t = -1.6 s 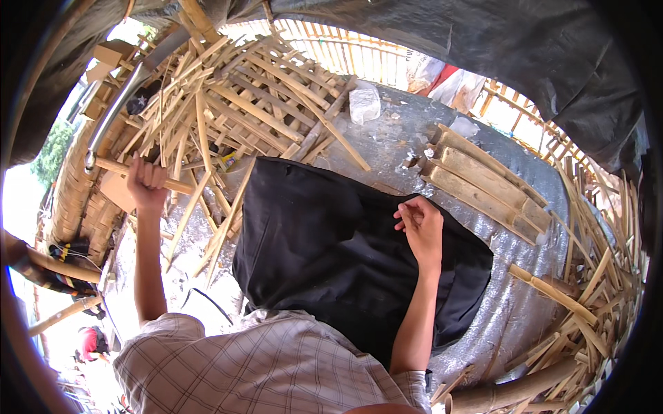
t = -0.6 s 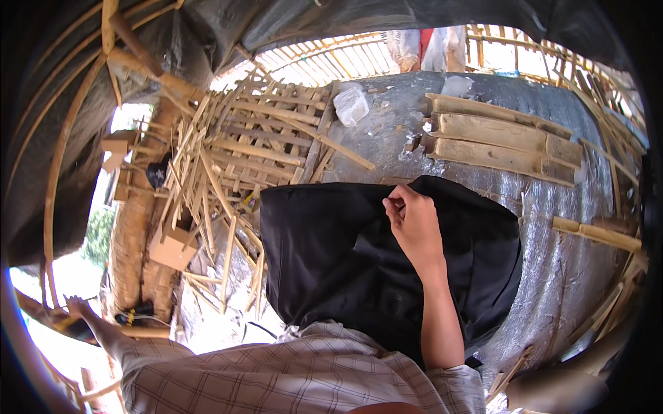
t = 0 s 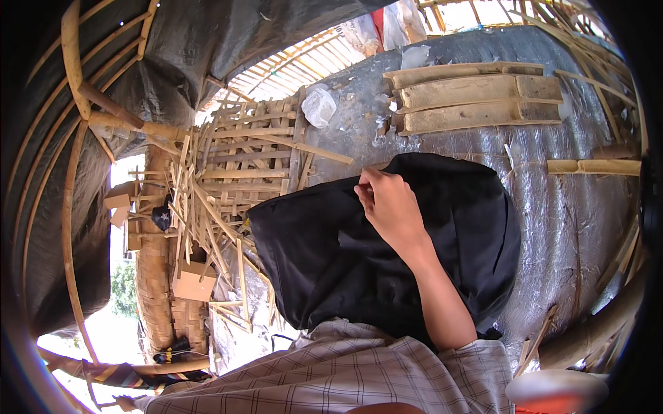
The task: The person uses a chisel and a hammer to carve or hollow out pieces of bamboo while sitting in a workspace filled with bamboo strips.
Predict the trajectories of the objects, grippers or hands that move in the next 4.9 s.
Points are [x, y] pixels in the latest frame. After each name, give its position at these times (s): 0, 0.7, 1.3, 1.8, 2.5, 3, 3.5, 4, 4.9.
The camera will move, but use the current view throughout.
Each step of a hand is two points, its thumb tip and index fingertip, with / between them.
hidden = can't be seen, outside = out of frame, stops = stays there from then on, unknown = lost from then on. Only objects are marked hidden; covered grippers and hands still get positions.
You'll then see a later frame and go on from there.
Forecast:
hammer with wooden handle: hidden hidden hidden hidden [116, 284] [222, 208] [386, 205] [350, 167] [338, 169]
steel chisel: hidden [75, 357] [69, 347] [65, 338] [82, 254] [274, 155] [455, 154] [371, 151] [423, 141]
left hand: [94, 308]/[99, 307] [90, 294]/[95, 292] [85, 284]/[90, 281] [90, 302]/[94, 298] [112, 266]/[123, 282] [242, 199]/[239, 217] [391, 196]/[375, 206] [370, 171]/[359, 180] [352, 164]/[346, 188]
right hand: [363, 188]/[370, 190] [365, 187]/[371, 187] [372, 181]/[378, 180] [377, 183]/[384, 181] [383, 183]/[389, 185] [339, 219]/[336, 208] [452, 135]/[449, 133] [384, 174]/[397, 171] [410, 165]/[420, 167]

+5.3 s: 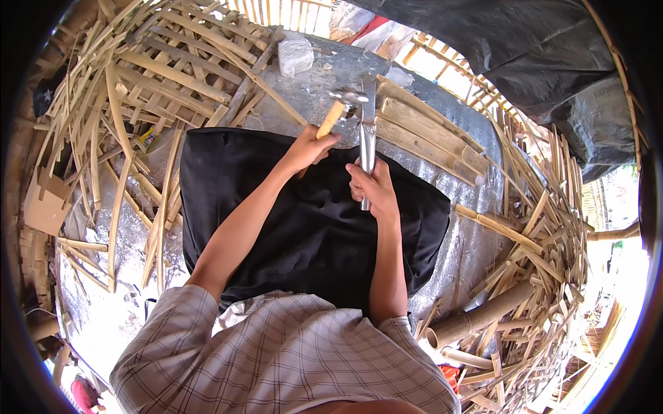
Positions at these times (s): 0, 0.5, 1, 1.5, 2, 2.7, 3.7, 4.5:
hammer with wooden handle: [325, 127] [319, 119] [300, 119] [338, 155] [283, 121] [310, 127] [327, 145] [319, 126]
steel chisel: [368, 143] [354, 153] [343, 134] [364, 135] [355, 142] [348, 152] [362, 131] [345, 155]
left hand: [340, 135]/[322, 150] [318, 123]/[309, 132] [314, 117]/[296, 127] [350, 163]/[327, 169] [306, 122]/[300, 134] [312, 133]/[307, 133] [338, 166]/[319, 160] [309, 125]/[315, 121]
right hand: [349, 165]/[359, 168] [338, 175]/[348, 175] [344, 161]/[359, 153] [367, 160]/[377, 154] [347, 153]/[348, 157] [335, 178]/[338, 175] [368, 156]/[381, 141] [336, 169]/[346, 171]

